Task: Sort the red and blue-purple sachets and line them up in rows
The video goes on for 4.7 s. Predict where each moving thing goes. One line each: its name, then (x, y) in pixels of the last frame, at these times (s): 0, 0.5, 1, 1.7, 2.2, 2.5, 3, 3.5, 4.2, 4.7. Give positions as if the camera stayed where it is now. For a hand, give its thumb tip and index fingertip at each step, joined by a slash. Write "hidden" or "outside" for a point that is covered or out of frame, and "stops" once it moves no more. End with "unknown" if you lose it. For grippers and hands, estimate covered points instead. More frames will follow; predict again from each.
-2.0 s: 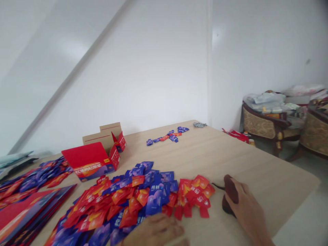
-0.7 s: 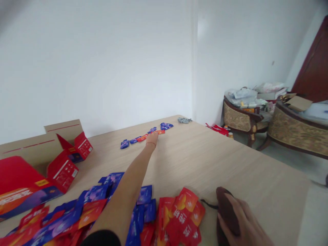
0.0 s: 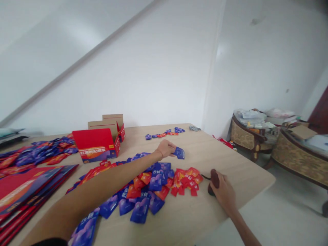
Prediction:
dark brown hand tool with strap: (214, 182) (215, 183) (213, 182) (212, 191) (182, 219) (190, 209) (181, 219) (197, 205) (202, 214) (171, 235)
blue-purple sachet: (178, 153) (178, 224) (177, 224) (173, 223) (167, 229) (171, 224) (168, 230) (173, 228) (167, 232) (161, 242)
left hand: (179, 149)/(177, 148) (170, 226)/(168, 215) outside/(171, 236) outside outside outside outside outside outside outside
right hand: (214, 181)/(216, 172) (214, 182)/(218, 174) (211, 181)/(213, 170) (206, 190)/(211, 176) (181, 220)/(174, 209) (187, 210)/(180, 198) (180, 220)/(173, 209) (195, 201)/(190, 188) (198, 208)/(196, 191) (166, 245)/(159, 230)

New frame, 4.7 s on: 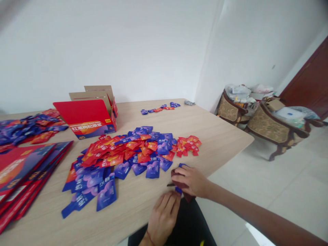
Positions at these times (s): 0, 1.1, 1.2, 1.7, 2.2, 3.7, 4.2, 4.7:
dark brown hand tool with strap: (181, 182) (192, 162) (200, 154) (213, 141) (212, 142) hidden hidden (213, 143)
blue-purple sachet: (179, 186) (183, 178) (184, 177) (186, 170) (201, 179) hidden hidden hidden
blue-purple sachet: (144, 111) (144, 111) (144, 111) (144, 111) (144, 111) (144, 111) (145, 111) (152, 104)
left hand: (175, 208)/(181, 197) (176, 204)/(182, 195) (178, 203)/(182, 195) (191, 187)/(186, 168) (195, 184)/(201, 177) (148, 118)/(146, 115) (148, 116)/(147, 114) (151, 104)/(150, 103)
right hand: (179, 189)/(172, 181) (190, 161)/(186, 153) (197, 153)/(194, 145) (214, 140)/(214, 134) (213, 141)/(214, 135) unknown

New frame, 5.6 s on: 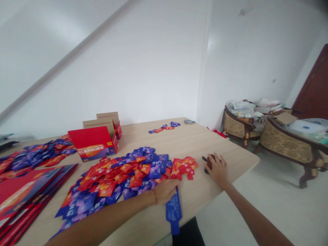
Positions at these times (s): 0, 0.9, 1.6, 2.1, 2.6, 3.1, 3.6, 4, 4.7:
dark brown hand tool with strap: (210, 164) (207, 174) (170, 209) (174, 197) (173, 199) (183, 186) (190, 187) (175, 201) (178, 194)
blue-purple sachet: (174, 208) (168, 208) (162, 218) (165, 214) (164, 212) (166, 212) (168, 208) (167, 213) (164, 211)
left hand: (175, 190)/(179, 192) (162, 242)/(170, 234) outside/(170, 235) outside/(171, 237) (162, 245)/(170, 236) outside/(171, 242) (161, 227)/(164, 230) (164, 244)/(170, 234) outside/(169, 236)
right hand: (207, 163)/(209, 155) (204, 174)/(202, 165) (167, 221)/(163, 209) (172, 203)/(167, 193) (171, 208)/(167, 198) (180, 185)/(176, 175) (186, 187)/(182, 174) (173, 207)/(165, 194) (175, 197)/(171, 190)

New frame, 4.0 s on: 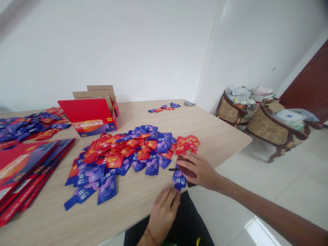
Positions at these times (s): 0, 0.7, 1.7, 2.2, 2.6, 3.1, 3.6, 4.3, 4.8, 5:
dark brown hand tool with strap: (187, 169) (184, 165) (179, 167) (190, 159) (214, 141) (211, 142) stops
blue-purple sachet: (179, 179) (178, 177) (178, 179) (179, 176) (181, 176) (178, 169) (181, 175) (181, 175) (166, 135) (161, 128)
left hand: (177, 201)/(181, 194) (174, 203)/(180, 195) (175, 202)/(180, 195) (174, 203)/(180, 196) (184, 196)/(184, 184) (177, 178)/(180, 168) (182, 187)/(183, 166) (178, 187)/(183, 168) (159, 153)/(170, 141) (156, 141)/(165, 133)
right hand: (185, 174)/(177, 164) (182, 168)/(178, 162) (178, 174)/(174, 168) (188, 160)/(183, 153) (212, 138)/(214, 133) (211, 142)/(212, 136) stops

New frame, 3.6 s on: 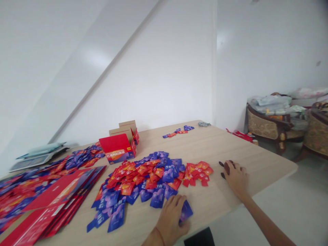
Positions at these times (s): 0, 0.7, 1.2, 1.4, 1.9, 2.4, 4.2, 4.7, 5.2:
blue-purple sachet: (185, 210) (183, 211) (168, 163) (165, 155) (162, 153) hidden hidden hidden hidden
left hand: (186, 228)/(187, 199) (180, 226)/(186, 201) (161, 182)/(173, 169) (161, 169)/(170, 160) (160, 166)/(171, 161) (190, 225)/(200, 218) (177, 143)/(179, 141) (173, 137)/(172, 135) (172, 131)/(169, 130)

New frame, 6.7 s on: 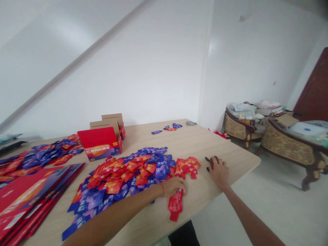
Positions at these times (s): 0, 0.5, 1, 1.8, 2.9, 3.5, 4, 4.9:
dark brown hand tool with strap: (212, 164) (211, 165) (208, 172) (180, 198) (187, 188) (194, 188) (194, 188) (183, 198)
red sachet: (176, 203) (176, 200) (176, 202) (173, 208) (175, 202) (168, 207) (173, 209) (171, 211)
left hand: (177, 190)/(185, 196) (177, 229)/(181, 216) (170, 235)/(176, 224) (168, 239)/(175, 224) (169, 236)/(175, 226) (160, 221)/(162, 222) (163, 233)/(170, 224) (164, 240)/(172, 233)
right hand: (212, 164)/(213, 158) (212, 165)/(211, 160) (206, 170)/(204, 164) (178, 205)/(175, 200) (185, 186)/(181, 183) (192, 184)/(190, 179) (192, 184)/(190, 179) (180, 200)/(175, 198)

